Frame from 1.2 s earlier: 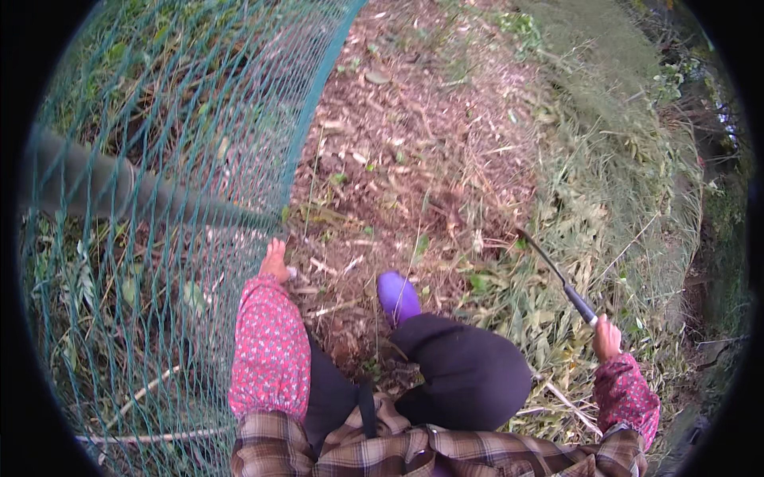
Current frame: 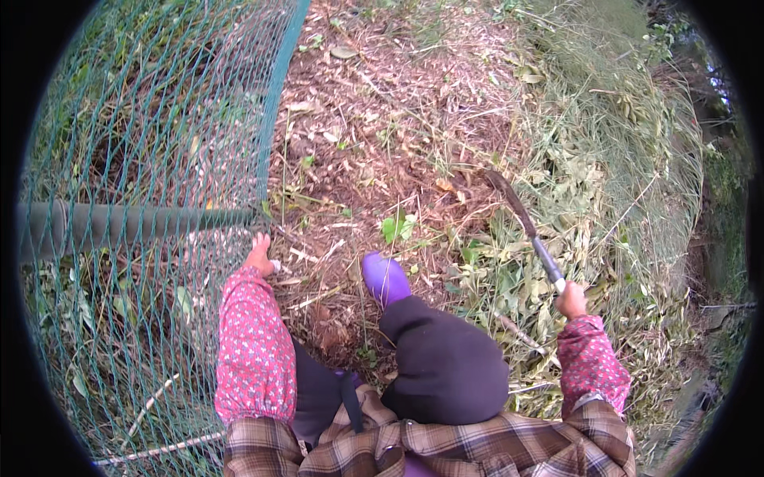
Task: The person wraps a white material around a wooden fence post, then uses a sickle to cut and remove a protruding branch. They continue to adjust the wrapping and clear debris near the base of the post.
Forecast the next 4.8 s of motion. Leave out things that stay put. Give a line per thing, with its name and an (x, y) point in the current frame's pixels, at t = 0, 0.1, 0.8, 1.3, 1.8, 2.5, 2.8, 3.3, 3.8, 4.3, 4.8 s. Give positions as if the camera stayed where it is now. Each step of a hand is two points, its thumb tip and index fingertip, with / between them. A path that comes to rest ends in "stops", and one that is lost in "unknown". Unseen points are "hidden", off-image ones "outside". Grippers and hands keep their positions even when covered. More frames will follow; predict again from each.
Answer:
sickle with curved blade: (540, 247) (532, 251) (487, 247) (477, 234) (472, 243) (464, 250) (467, 250) (444, 216) stops
green mesh netting: (179, 203) (177, 203) (150, 231) (153, 243) (151, 234) (145, 227) (149, 236) (160, 236) (156, 260) (161, 256) (162, 244)
left hand: (276, 268)/(265, 235) (275, 269)/(263, 235) (274, 265)/(261, 232) (277, 263)/(261, 229) (276, 265)/(259, 233) (267, 273)/(251, 240) (268, 273)/(253, 238) (271, 274)/(251, 236) (243, 275)/(239, 248) (237, 272)/(236, 247) (245, 277)/(242, 245)
right hand: (564, 297)/(566, 290) (551, 300)/(554, 294) (505, 303)/(513, 292) (489, 298)/(498, 292) (484, 304)/(492, 296) (478, 312)/(486, 304) (481, 313)/(492, 303) (318, 237)/(308, 232) (334, 274)/(329, 280) (293, 245)/(295, 243) (319, 221)/(311, 218)

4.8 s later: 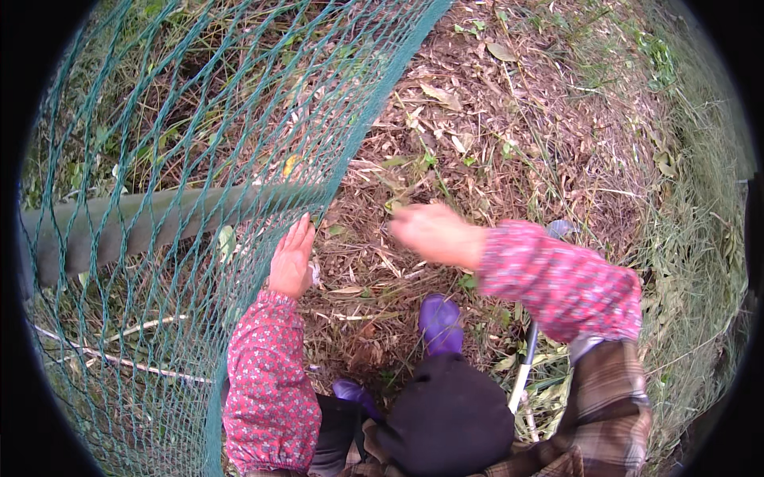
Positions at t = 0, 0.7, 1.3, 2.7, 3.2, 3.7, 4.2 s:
green mesh netting: (215, 191) (212, 188) (213, 195) (197, 218) (183, 228) (193, 222) (174, 203)
left hand: (301, 261)/(310, 226) (303, 258)/(310, 226) (304, 257)/(313, 227) (312, 249)/(312, 218) (313, 245)/(311, 216) (315, 251)/(315, 211) (266, 259)/(276, 213)
right hand: (412, 242)/(405, 234) (457, 175)/(460, 144) (347, 253)/(344, 232) (297, 237)/(296, 227) (277, 223)/(277, 214) (293, 255)/(293, 244) (380, 206)/(397, 220)

